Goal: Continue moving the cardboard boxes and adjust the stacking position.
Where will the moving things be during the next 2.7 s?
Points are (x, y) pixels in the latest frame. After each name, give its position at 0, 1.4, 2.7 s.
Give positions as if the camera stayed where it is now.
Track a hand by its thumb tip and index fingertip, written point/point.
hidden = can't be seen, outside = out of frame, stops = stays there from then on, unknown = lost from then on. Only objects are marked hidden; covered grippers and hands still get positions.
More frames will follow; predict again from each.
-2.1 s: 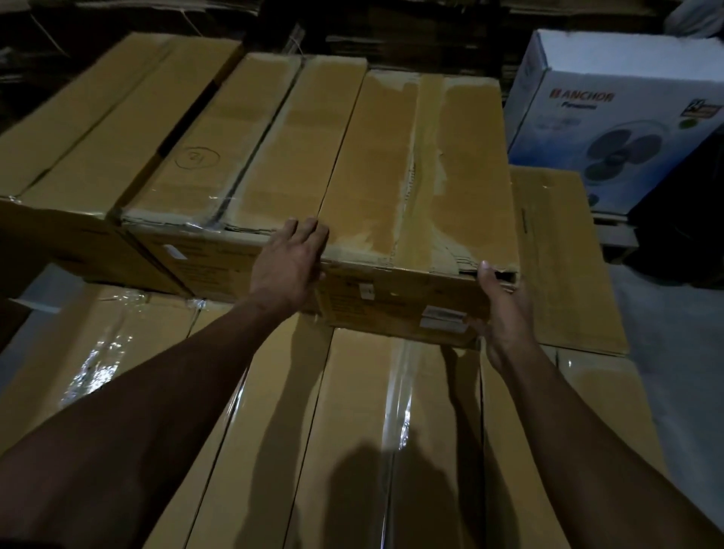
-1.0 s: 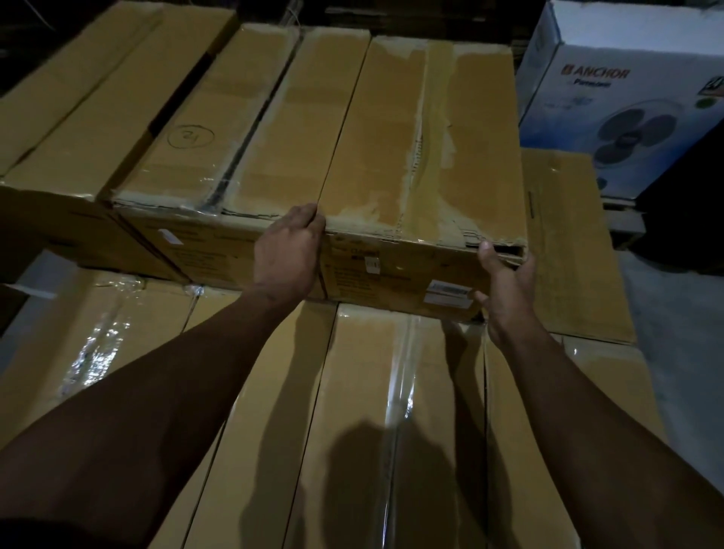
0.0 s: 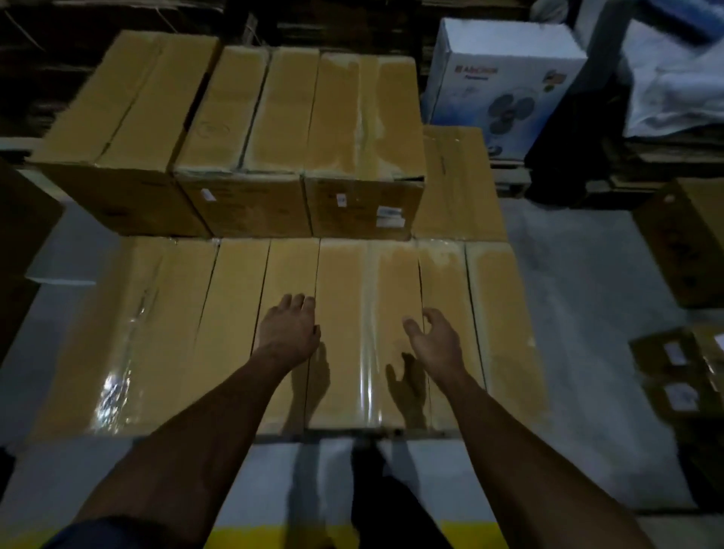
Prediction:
left hand: (317, 326)/(308, 301) outside outside
right hand: (407, 318)/(423, 309) outside outside

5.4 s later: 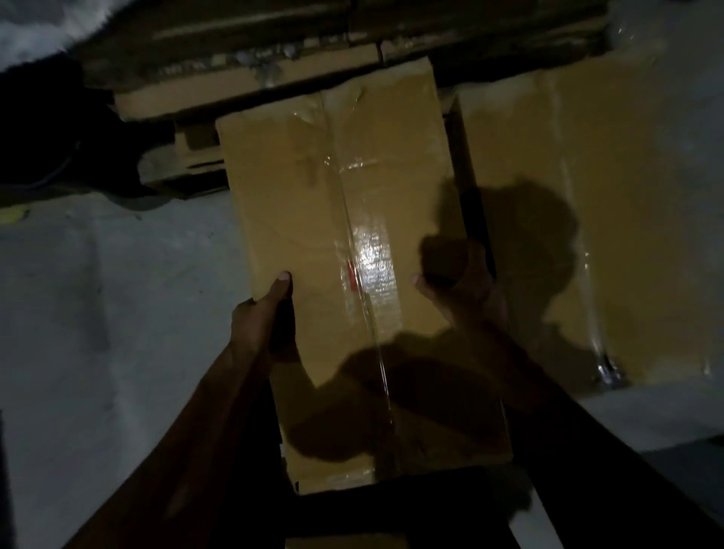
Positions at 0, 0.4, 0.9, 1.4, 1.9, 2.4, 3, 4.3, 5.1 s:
taped cardboard box with red mark: (362, 277) (257, 324) outside hidden hidden hidden hidden outside outside
left hand: (286, 268)/(282, 292) (100, 350)/(132, 393) unknown
right hand: (405, 277)/(466, 237) (312, 308)/(426, 199) unknown

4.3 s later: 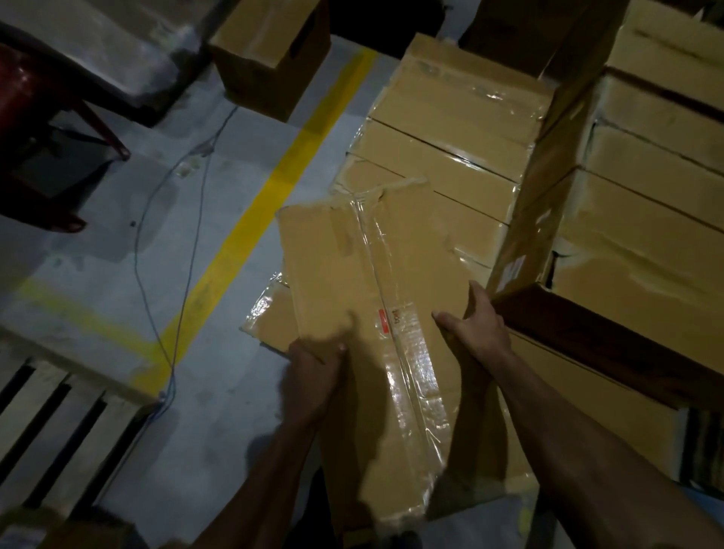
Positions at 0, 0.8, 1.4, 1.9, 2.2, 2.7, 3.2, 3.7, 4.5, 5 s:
taped cardboard box with red mark: (396, 351) (403, 377) (399, 358) (399, 333) (404, 338) (478, 378) (665, 466) outside (721, 460) (722, 458)
left hand: (343, 342)/(308, 343) (342, 361)/(313, 332) (356, 277)/(338, 250) (377, 240)/(359, 218) (374, 240)/(350, 230) (406, 275)/(370, 251) (512, 361)/(458, 334) (561, 397)/(511, 372) (563, 387)/(522, 363) (566, 348)/(522, 343)
right hand: (434, 311)/(469, 281) (453, 429)/(480, 409) (442, 450)/(491, 494) (440, 440)/(470, 493) (451, 436)/(479, 494) (587, 482)/(616, 534) outside outside outside outside

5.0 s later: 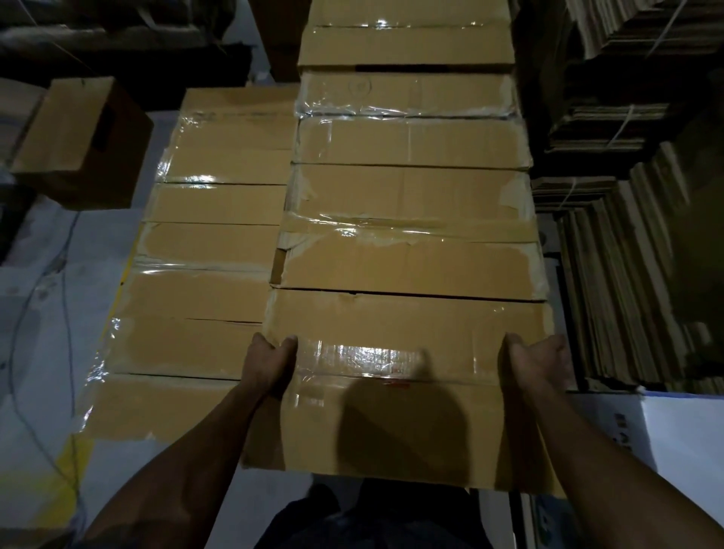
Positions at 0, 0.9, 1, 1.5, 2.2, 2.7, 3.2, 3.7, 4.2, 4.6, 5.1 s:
taped cardboard box with red mark: (404, 383) (407, 380) (405, 382) (407, 387) (411, 396) (341, 473) stops
left hand: (296, 333)/(276, 342) (302, 295)/(278, 298) (299, 315)/(274, 318) (296, 342)/(274, 355) (290, 377)/(271, 380) (227, 481)/(211, 450) outside outside outside outside outside
right hand: (508, 336)/(557, 338) (511, 309)/(553, 305) (514, 327)/(557, 328) (513, 348)/(547, 354) (473, 385)/(494, 371) (345, 476)/(370, 435) (244, 545)/(270, 492) outside/(165, 530) outside outside outside

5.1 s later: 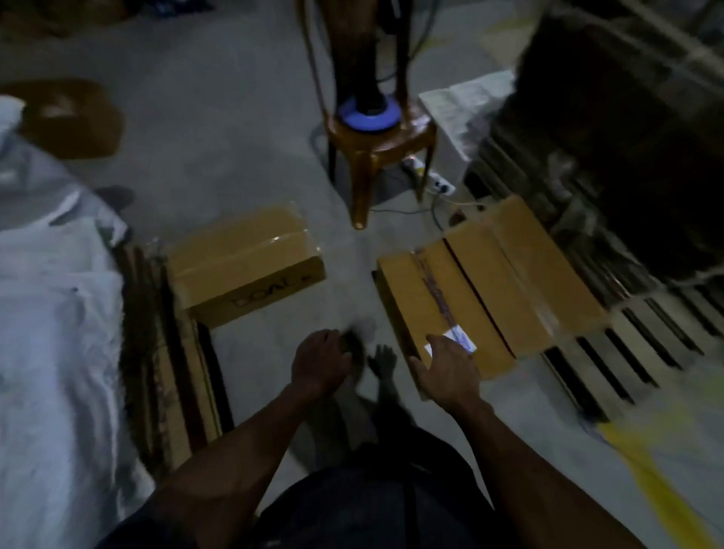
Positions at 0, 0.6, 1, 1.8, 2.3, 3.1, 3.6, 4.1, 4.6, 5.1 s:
plain cardboard box with clear tape: (247, 266) (247, 266) (247, 266) (247, 266) (247, 266) (242, 239) (236, 214) (264, 285) (393, 422) outside
left hand: (347, 349)/(337, 335) (246, 251)/(224, 253) (207, 223)/(191, 233) (233, 244)/(241, 266) (237, 262)/(248, 281) (231, 236)/(238, 253) (236, 193)/(257, 223) (311, 259)/(351, 300) (482, 401)/(582, 446) outside
right hand: (411, 355)/(430, 343) (294, 218)/(298, 208) (234, 185)/(233, 176) (226, 198)/(215, 197) (238, 236)/(227, 230) (225, 205)/(206, 200) (210, 160)/(165, 160) (224, 229)/(136, 244) (340, 406)/(243, 490) outside

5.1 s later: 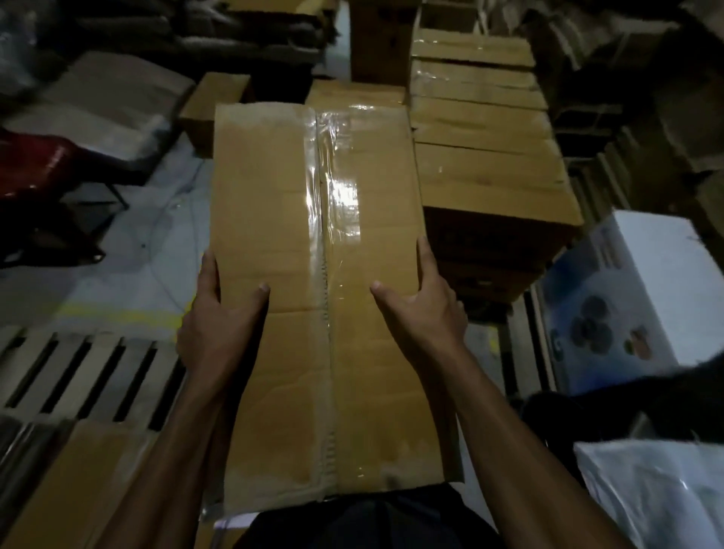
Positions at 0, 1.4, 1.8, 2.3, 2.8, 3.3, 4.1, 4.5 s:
plain cardboard box with clear tape: (325, 300) (189, 95) (214, 63) (251, 63) (271, 102) (292, 136) (310, 154) (308, 156)
left hand: (264, 281)/(200, 248) (157, 87)/(127, 80) (188, 54)/(164, 43) (248, 46)/(250, 36) (280, 78)/(294, 76) (307, 122)/(322, 122) (327, 142)/(337, 137) (315, 139)/(325, 139)
right hand: (376, 280)/(428, 233) (226, 93)/(258, 73) (247, 63)/(278, 50) (280, 71)/(313, 79) (285, 117)/(305, 142) (294, 138)/(305, 177) (314, 155)/(324, 196) (292, 174)/(300, 197)

